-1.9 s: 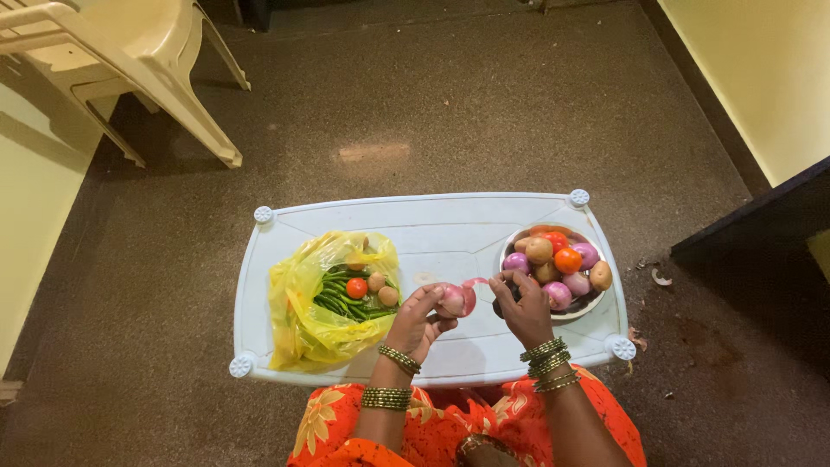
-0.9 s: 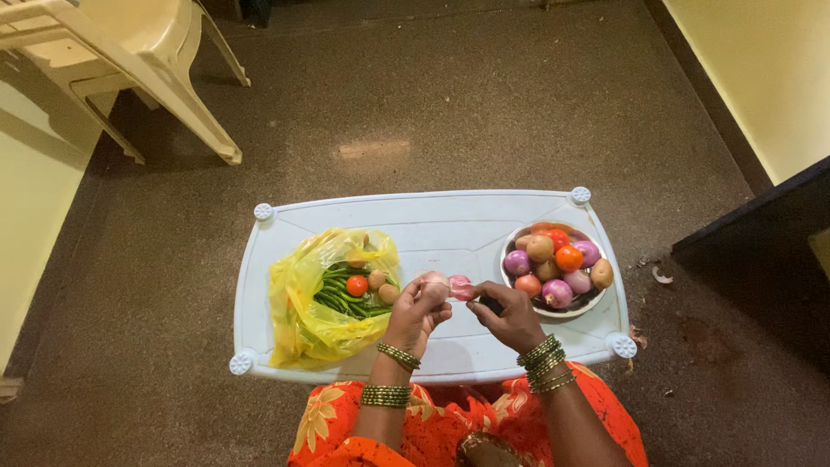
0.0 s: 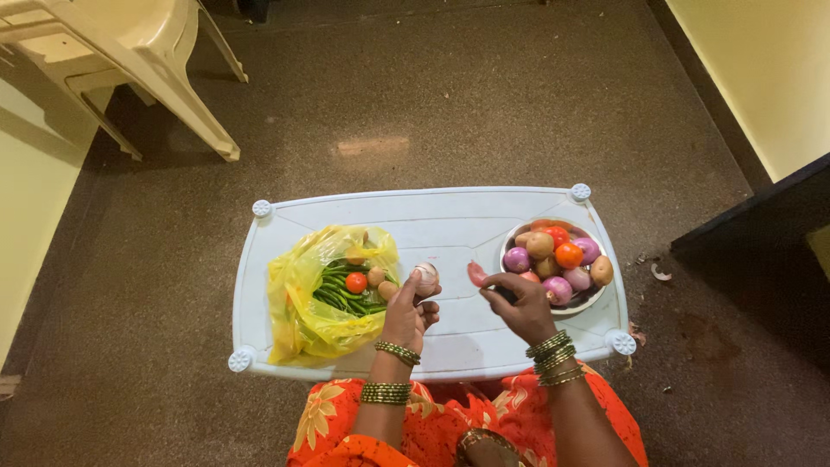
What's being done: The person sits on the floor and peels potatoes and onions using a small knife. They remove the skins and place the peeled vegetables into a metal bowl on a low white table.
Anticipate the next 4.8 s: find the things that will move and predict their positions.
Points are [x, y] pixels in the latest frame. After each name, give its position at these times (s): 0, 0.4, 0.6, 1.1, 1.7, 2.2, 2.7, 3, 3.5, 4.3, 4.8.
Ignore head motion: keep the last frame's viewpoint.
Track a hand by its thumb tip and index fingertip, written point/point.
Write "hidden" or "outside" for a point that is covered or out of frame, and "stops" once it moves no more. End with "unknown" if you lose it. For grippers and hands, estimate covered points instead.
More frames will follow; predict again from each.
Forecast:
red onion: [425, 279] [426, 281] [425, 281] [437, 281] [445, 288] [449, 285] [448, 287] [453, 286] [444, 287] [456, 290] [451, 290]
small black cloth: [504, 293] [621, 273] [619, 281] [505, 267] [463, 283] [474, 279] [470, 280] [473, 285] [457, 286] [474, 282] [471, 283]
piece of pink onion skin: [477, 274] [622, 233] hidden hidden hidden hidden hidden hidden hidden hidden hidden
left hand: [413, 272]/[430, 279] [417, 275]/[431, 281] [419, 276]/[431, 282] [431, 279]/[439, 282] [444, 283]/[448, 281] [452, 290]/[444, 278] [457, 296]/[441, 275] [462, 302]/[445, 274] [458, 299]/[440, 275] [468, 305]/[452, 276] [466, 306]/[442, 268]
right hand: [484, 293]/[484, 285] [618, 259]/[623, 254] [646, 260]/[654, 261] [501, 277]/[511, 251] [469, 290]/[460, 271] [473, 285]/[472, 265] [474, 287]/[469, 267] [473, 288]/[470, 271] [469, 294]/[457, 283] [477, 285]/[471, 271] [475, 288]/[468, 274]

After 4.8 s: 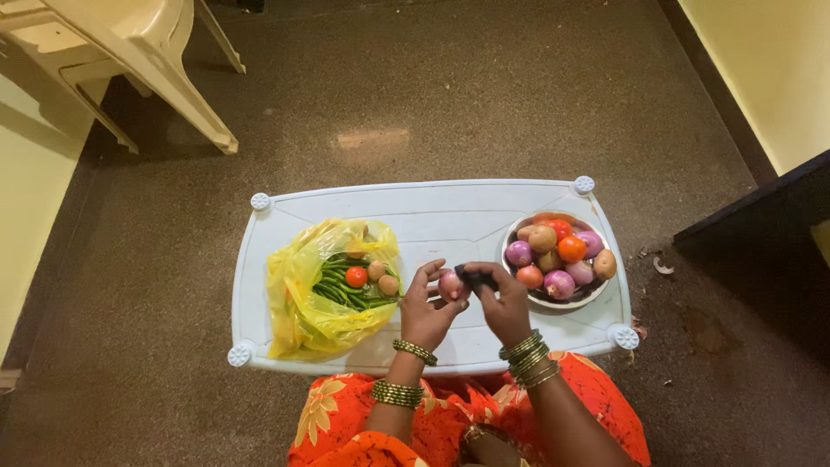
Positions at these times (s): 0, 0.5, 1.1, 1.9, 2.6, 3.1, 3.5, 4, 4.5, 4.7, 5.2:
red onion: [453, 284] [455, 282] [444, 282] [467, 291] [453, 282] [458, 283] [449, 283] [466, 295] [451, 282] stops
left hand: [468, 301]/[443, 262] [461, 303]/[449, 265] [459, 293]/[438, 264] [478, 313]/[461, 265] [464, 301]/[449, 264] [470, 300]/[453, 265] [462, 297]/[448, 266] [474, 315]/[458, 261] [465, 300]/[446, 263] stops
right hand: [477, 283]/[470, 268] [477, 281]/[475, 266] [470, 289]/[460, 278] [485, 275]/[482, 259] [474, 285]/[468, 271] [479, 278]/[477, 264] [465, 293]/[455, 280] [485, 282]/[472, 269] [477, 281]/[472, 282] [466, 285]/[470, 278] [463, 288]/[464, 276]

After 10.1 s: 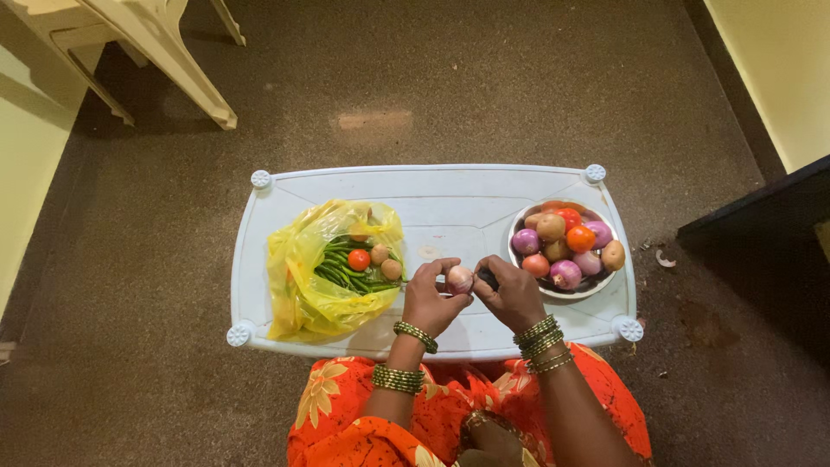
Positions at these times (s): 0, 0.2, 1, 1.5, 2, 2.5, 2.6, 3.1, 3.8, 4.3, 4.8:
red onion: [459, 280] [461, 280] [448, 273] [452, 270] [443, 268] [447, 268] [450, 270] [446, 269] [459, 274] [460, 271] [445, 264]
small black cloth: [488, 278] [500, 271] [476, 273] [488, 267] [472, 277] [481, 271] [484, 268] [474, 277] [487, 269] [485, 267] [467, 275]
left hand: [471, 298]/[458, 262] [469, 299]/[458, 263] [462, 288]/[446, 256] [456, 282]/[448, 254] [454, 282]/[441, 253] [456, 282]/[446, 254] [457, 283]/[449, 254] [457, 285]/[443, 254] [464, 290]/[458, 257] [462, 284]/[455, 261] [451, 272]/[444, 254]
right hand: [472, 279]/[482, 270] [485, 266]/[492, 264] [471, 280]/[471, 262] [484, 269]/[480, 257] [476, 281]/[468, 264] [478, 273]/[478, 256] [479, 271]/[479, 254] [477, 280]/[470, 267] [485, 271]/[481, 258] [488, 271]/[480, 257] [477, 278]/[467, 267]

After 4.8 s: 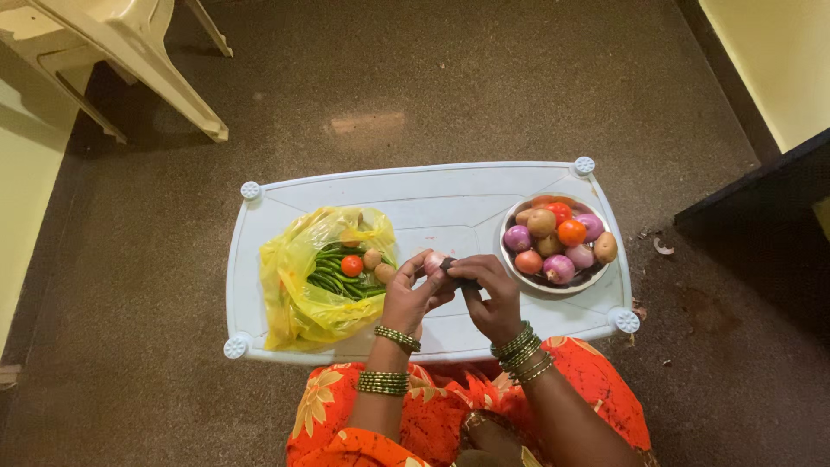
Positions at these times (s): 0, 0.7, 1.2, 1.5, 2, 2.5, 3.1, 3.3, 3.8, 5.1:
red onion: [436, 266] [455, 280] [445, 276] [443, 274] [451, 276] [446, 281] [439, 272] stops
small black cloth: [455, 276] [474, 266] [468, 271] [458, 278] [475, 269] [460, 279] [469, 286] [477, 277] stops
left hand: [441, 274]/[434, 256] [455, 291]/[452, 264] [447, 282]/[443, 264] [445, 283]/[444, 266] [450, 285]/[445, 263] [454, 294]/[449, 268] [445, 284]/[434, 258] stops
right hand: [466, 279]/[455, 268] [478, 270]/[467, 257] [473, 276]/[463, 261] [469, 279]/[456, 265] [473, 269]/[468, 256] [467, 281]/[454, 268] [471, 279]/[462, 279] [464, 281]/[463, 269] [458, 291]/[463, 279] [460, 283]/[461, 269]

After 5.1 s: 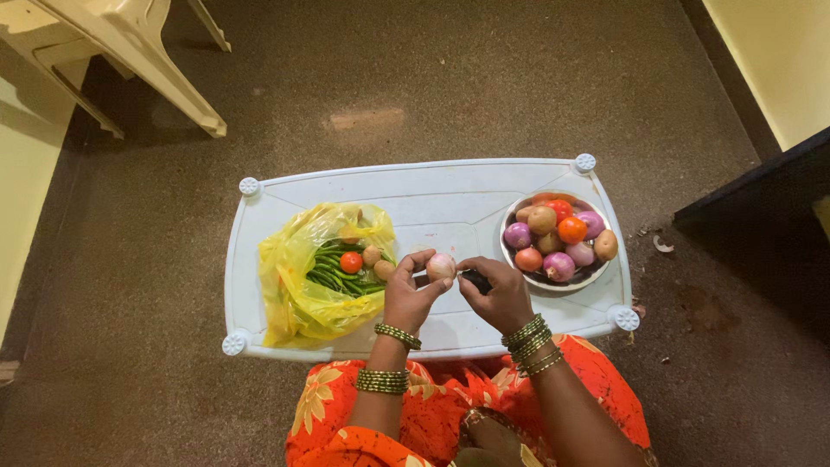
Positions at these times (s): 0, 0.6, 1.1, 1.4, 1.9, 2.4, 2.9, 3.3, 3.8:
small black cloth: [476, 279] [475, 280] [475, 279] [471, 298] [475, 260] [471, 265] [474, 271] [482, 281] [476, 284]
right hand: [462, 279]/[462, 265] [460, 281]/[463, 265] [463, 279]/[466, 271] [463, 304]/[465, 285] [474, 265]/[474, 239] [474, 268]/[465, 252] [477, 268]/[470, 260] [468, 272]/[469, 265] [462, 275]/[460, 266]

